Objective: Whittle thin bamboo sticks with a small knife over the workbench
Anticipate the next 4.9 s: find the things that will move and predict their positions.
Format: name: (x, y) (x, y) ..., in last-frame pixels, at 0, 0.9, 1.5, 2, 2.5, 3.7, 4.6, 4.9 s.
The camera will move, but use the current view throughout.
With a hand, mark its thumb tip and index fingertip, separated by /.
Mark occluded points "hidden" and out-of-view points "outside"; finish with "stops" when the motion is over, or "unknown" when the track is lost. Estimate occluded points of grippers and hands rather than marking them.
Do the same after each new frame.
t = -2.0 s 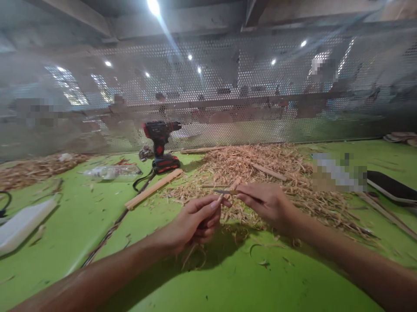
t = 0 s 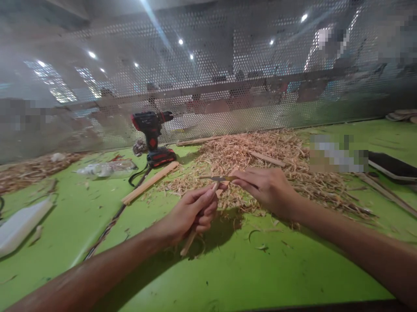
small carving knife: (228, 179) (226, 180) (228, 180) (229, 181) (238, 172) (255, 153) (228, 183) (241, 166)
left hand: (217, 193)/(219, 203) (215, 189)/(221, 193) (215, 189)/(222, 190) (218, 190)/(222, 195) (215, 192)/(222, 200) (215, 193)/(222, 203) (217, 197)/(223, 209) (215, 193)/(223, 208)
right hand: (239, 177)/(230, 176) (232, 187)/(221, 181) (233, 186)/(221, 181) (235, 186)/(224, 179) (244, 175)/(231, 172) (254, 161)/(244, 159) (238, 181)/(228, 176) (242, 172)/(232, 170)

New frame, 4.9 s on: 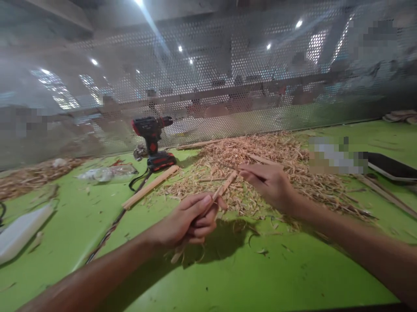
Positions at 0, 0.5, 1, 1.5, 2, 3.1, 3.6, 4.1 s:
thin bamboo stick: (198, 224) (197, 224) (198, 229) (199, 225) (199, 218) (203, 208) (181, 240) (174, 234)
small carving knife: (239, 169) (225, 186) (226, 186) (238, 169) (243, 170) hidden hidden hidden
left hand: (214, 196)/(222, 211) (212, 194)/(220, 206) (216, 195)/(219, 208) (214, 192)/(221, 205) (210, 188)/(216, 179) (182, 178)/(171, 173) (148, 223)/(142, 220) (139, 231)/(135, 231)
right hand: (241, 175)/(231, 173) (232, 191)/(222, 189) (232, 191)/(224, 188) (240, 176)/(230, 172) (241, 173)/(232, 173) (355, 66)/(366, 134) unknown

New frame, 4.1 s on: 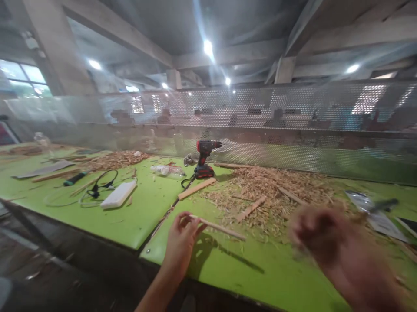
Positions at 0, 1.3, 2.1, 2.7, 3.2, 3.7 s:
thin bamboo stick: (217, 227) (272, 194) (274, 201) (271, 195) (266, 190) (263, 188)
small carving knife: hidden (306, 175) (310, 181) (303, 184) (301, 186) (294, 188)
left hand: (200, 215)/(192, 216) (254, 200)/(252, 206) (260, 205)/(264, 209) (253, 198)/(255, 202) (241, 190)/(245, 189) (246, 192)/(247, 195)

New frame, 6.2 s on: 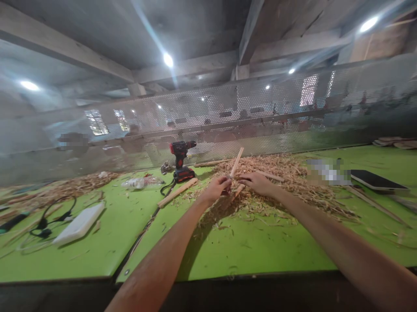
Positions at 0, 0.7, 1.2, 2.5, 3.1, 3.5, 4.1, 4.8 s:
thin bamboo stick: (235, 167) (236, 173) (236, 172) (225, 177) (229, 181) (234, 181) (229, 179) (231, 180)
small carving knife: hidden hidden hidden (235, 176) (236, 175) (256, 167) (237, 174) (240, 175)
left hand: (236, 179)/(230, 186) (235, 181)/(229, 188) (234, 183)/(230, 189) (231, 175)/(227, 183) (235, 177)/(236, 183) (241, 174)/(238, 184) (233, 176)/(234, 183) (237, 176)/(232, 186)

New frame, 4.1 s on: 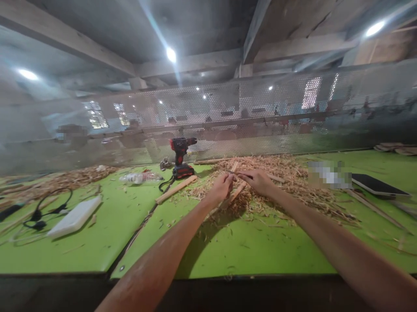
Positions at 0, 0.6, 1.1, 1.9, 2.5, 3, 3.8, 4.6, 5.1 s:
small carving knife: (238, 173) (241, 175) (239, 175) (234, 175) (244, 171) (252, 169) (238, 173) (247, 171) (242, 170)

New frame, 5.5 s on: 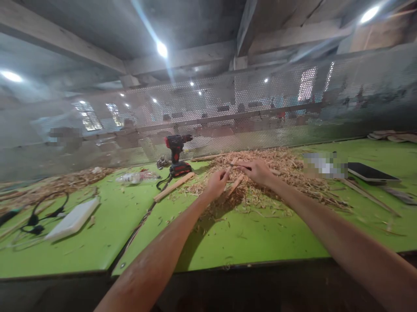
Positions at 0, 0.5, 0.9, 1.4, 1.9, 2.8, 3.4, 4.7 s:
small carving knife: (238, 165) (245, 165) (247, 164) (248, 159) (239, 168) (246, 166) hidden (268, 153)

